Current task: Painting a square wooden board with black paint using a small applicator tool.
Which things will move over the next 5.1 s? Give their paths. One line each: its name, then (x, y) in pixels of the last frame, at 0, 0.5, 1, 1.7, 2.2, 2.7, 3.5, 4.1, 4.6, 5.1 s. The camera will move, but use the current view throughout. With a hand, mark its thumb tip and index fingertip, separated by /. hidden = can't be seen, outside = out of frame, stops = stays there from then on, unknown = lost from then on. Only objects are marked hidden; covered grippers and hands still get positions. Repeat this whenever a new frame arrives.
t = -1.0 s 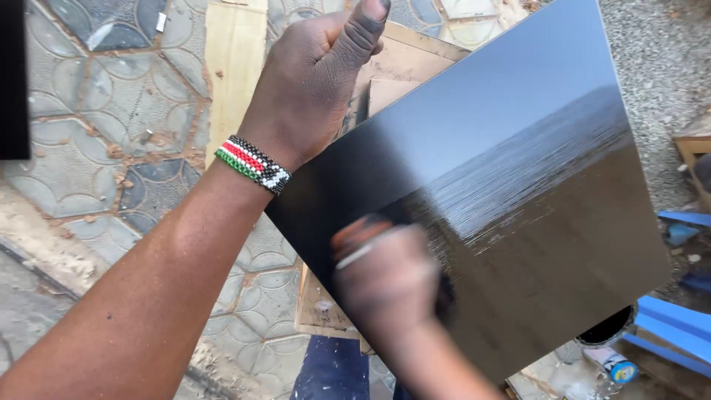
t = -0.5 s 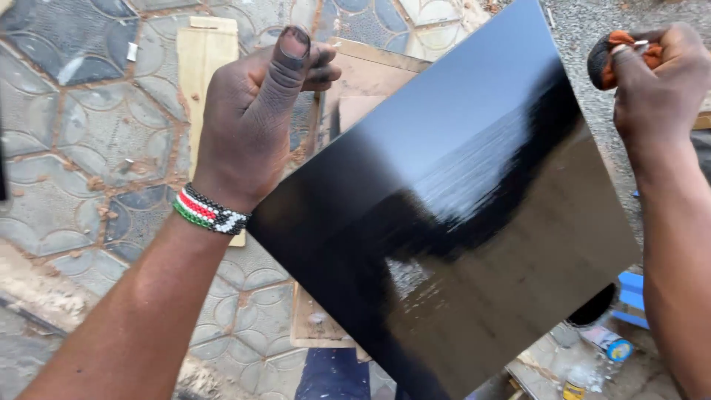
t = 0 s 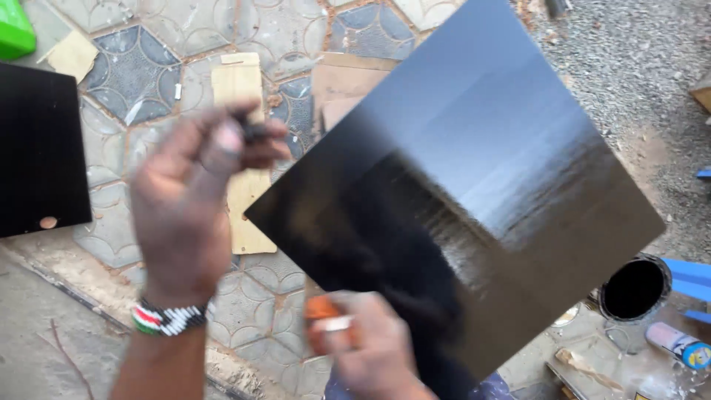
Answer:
orange paint applicator pad with black tip: (330, 322) (603, 298) (601, 297) (598, 296) (617, 306) (514, 201) (445, 158) (353, 257) (389, 205) (568, 58)
left hand: (248, 142)/(259, 111) outside (600, 360)/(581, 330) (598, 306)/(575, 292) (614, 324)/(588, 309) (419, 286)/(446, 293) (344, 121)/(360, 150) (402, 98)/(373, 150) (400, 91)/(390, 146) (411, 97)/(397, 157)
right hand: (335, 330)/(335, 305) (606, 306)/(613, 292) (586, 275)/(584, 280) (606, 291)/(597, 281) (619, 293)/(615, 293) (536, 189)/(507, 177) (443, 156)/(453, 177) (357, 283)/(352, 271) (402, 209)/(386, 209) (569, 54)/(569, 44)

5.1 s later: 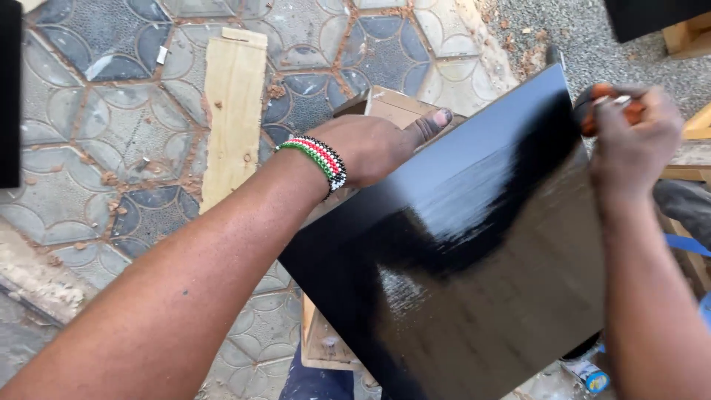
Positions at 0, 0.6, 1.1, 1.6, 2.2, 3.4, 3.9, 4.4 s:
square glossy black wooden board: (461, 256) (461, 256) (461, 256) (461, 256) (461, 256) (386, 304) (397, 289) (283, 315)
orange paint applicator pad with black tip: (602, 109) (593, 87) (379, 193) (495, 124) (455, 290) (617, 223) (598, 211) (540, 283)
left hand: (441, 116)/(398, 177) (439, 121)/(391, 179) (437, 101)/(386, 190) (450, 102)/(421, 130) (86, 232)/(192, 183) outside/(244, 378) (231, 356)/(266, 350) outside/(48, 368)
right hand: (605, 105)/(609, 94) (590, 79)/(589, 73) (386, 212)/(385, 207) (490, 114)/(511, 127) (461, 312)/(473, 277) (612, 234)/(588, 224) (591, 216)/(565, 217) (529, 292)/(517, 263)

